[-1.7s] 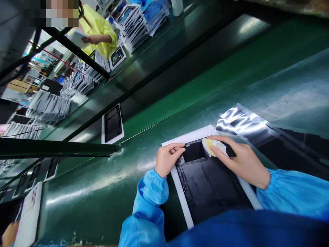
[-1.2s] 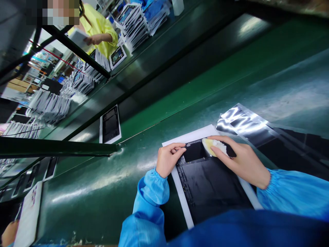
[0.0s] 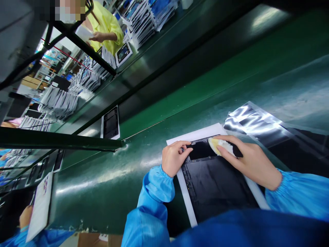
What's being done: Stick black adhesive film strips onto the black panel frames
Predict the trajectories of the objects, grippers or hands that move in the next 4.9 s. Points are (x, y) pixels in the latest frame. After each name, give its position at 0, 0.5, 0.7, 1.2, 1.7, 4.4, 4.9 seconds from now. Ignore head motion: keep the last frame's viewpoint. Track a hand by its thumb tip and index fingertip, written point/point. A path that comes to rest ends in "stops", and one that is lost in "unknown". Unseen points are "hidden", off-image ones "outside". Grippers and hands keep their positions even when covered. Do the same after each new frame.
yellow and white wiping pad: (220, 146) (219, 146) (219, 146) (200, 149) hidden hidden (328, 184)
black panel frame on white sheet: (216, 180) (216, 180) (216, 180) (216, 180) (216, 180) (140, 109) (136, 118)
black adhesive film strip: (203, 150) (202, 149) (202, 149) (195, 151) (204, 150) hidden hidden
left hand: (189, 149)/(190, 144) (185, 154)/(189, 147) (182, 156)/(190, 148) (179, 160)/(194, 157) (184, 159)/(197, 154) (133, 109)/(127, 107) (262, 139)/(269, 122)
right hand: (219, 147)/(214, 140) (218, 146)/(213, 140) (218, 145)/(212, 140) (201, 148)/(197, 143) unknown

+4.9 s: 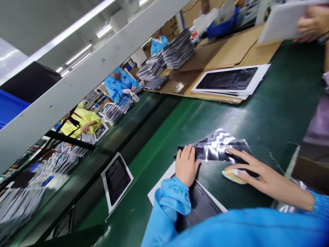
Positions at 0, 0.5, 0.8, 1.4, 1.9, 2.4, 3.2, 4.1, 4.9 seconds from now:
yellow and white wiping pad: (234, 176) (233, 183) (234, 188) (225, 196) (201, 195) (196, 193) (192, 169) (185, 175) (184, 177)
black adhesive film strip: (202, 153) (217, 154) (211, 155) (200, 173) (182, 180) (186, 173) (177, 184) stops
left hand: (199, 162)/(195, 150) (222, 166)/(212, 149) (222, 158)/(216, 148) (203, 180)/(194, 160) (186, 197)/(188, 182) (179, 191)/(178, 187) (167, 188)/(168, 184) (169, 189)/(171, 184) (169, 189)/(171, 184)
right hand: (234, 173)/(226, 169) (228, 180)/(222, 177) (229, 185)/(223, 182) (221, 184)/(207, 180) (196, 185)/(189, 184) (193, 188)/(187, 187) (188, 164)/(188, 164) (181, 174)/(181, 171) (182, 176)/(181, 173)

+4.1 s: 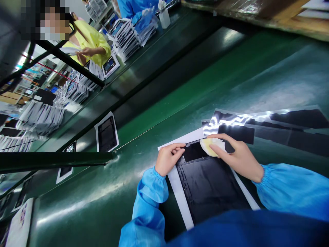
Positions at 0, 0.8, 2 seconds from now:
left hand: (183, 150)/(185, 146) (183, 150)/(185, 146) (181, 157)/(186, 150)

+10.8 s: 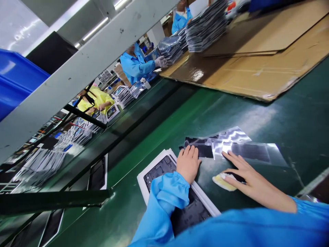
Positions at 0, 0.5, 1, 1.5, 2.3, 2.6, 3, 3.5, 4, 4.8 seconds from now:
yellow and white wiping pad: (225, 182) (219, 184) (200, 185) (177, 185) (167, 163) (167, 164) stops
black adhesive film strip: (202, 151) (200, 152) (187, 164) (170, 179) (162, 171) stops
left hand: (200, 159)/(198, 148) (205, 152)/(205, 153) (182, 169)/(184, 158) (159, 179)/(161, 176) (153, 174)/(155, 170) stops
right hand: (221, 177)/(218, 175) (212, 179)/(212, 178) unknown

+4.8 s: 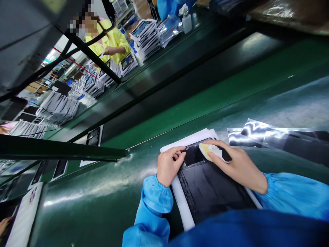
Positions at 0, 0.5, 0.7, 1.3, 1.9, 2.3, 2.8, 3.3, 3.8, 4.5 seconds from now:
yellow and white wiping pad: (210, 152) (210, 152) (210, 152) (209, 152) (209, 152) (209, 152) (208, 151) (210, 149) (227, 143) (226, 167)
left hand: (182, 153)/(185, 149) (182, 154)/(186, 149) (182, 154)/(185, 149) (183, 155)/(186, 149) (185, 155)/(185, 149) (179, 158)/(184, 152) (175, 163)/(187, 156) (173, 165)/(189, 161) (188, 150)/(189, 143) (187, 138)/(190, 136)
right hand: (209, 152)/(203, 144) (208, 152)/(203, 145) (209, 153)/(203, 145) (209, 153)/(202, 146) (208, 153)/(202, 146) (207, 152)/(201, 146) (200, 152)/(196, 146) (207, 149)/(202, 143) (226, 141)/(219, 136) (231, 161)/(211, 153)

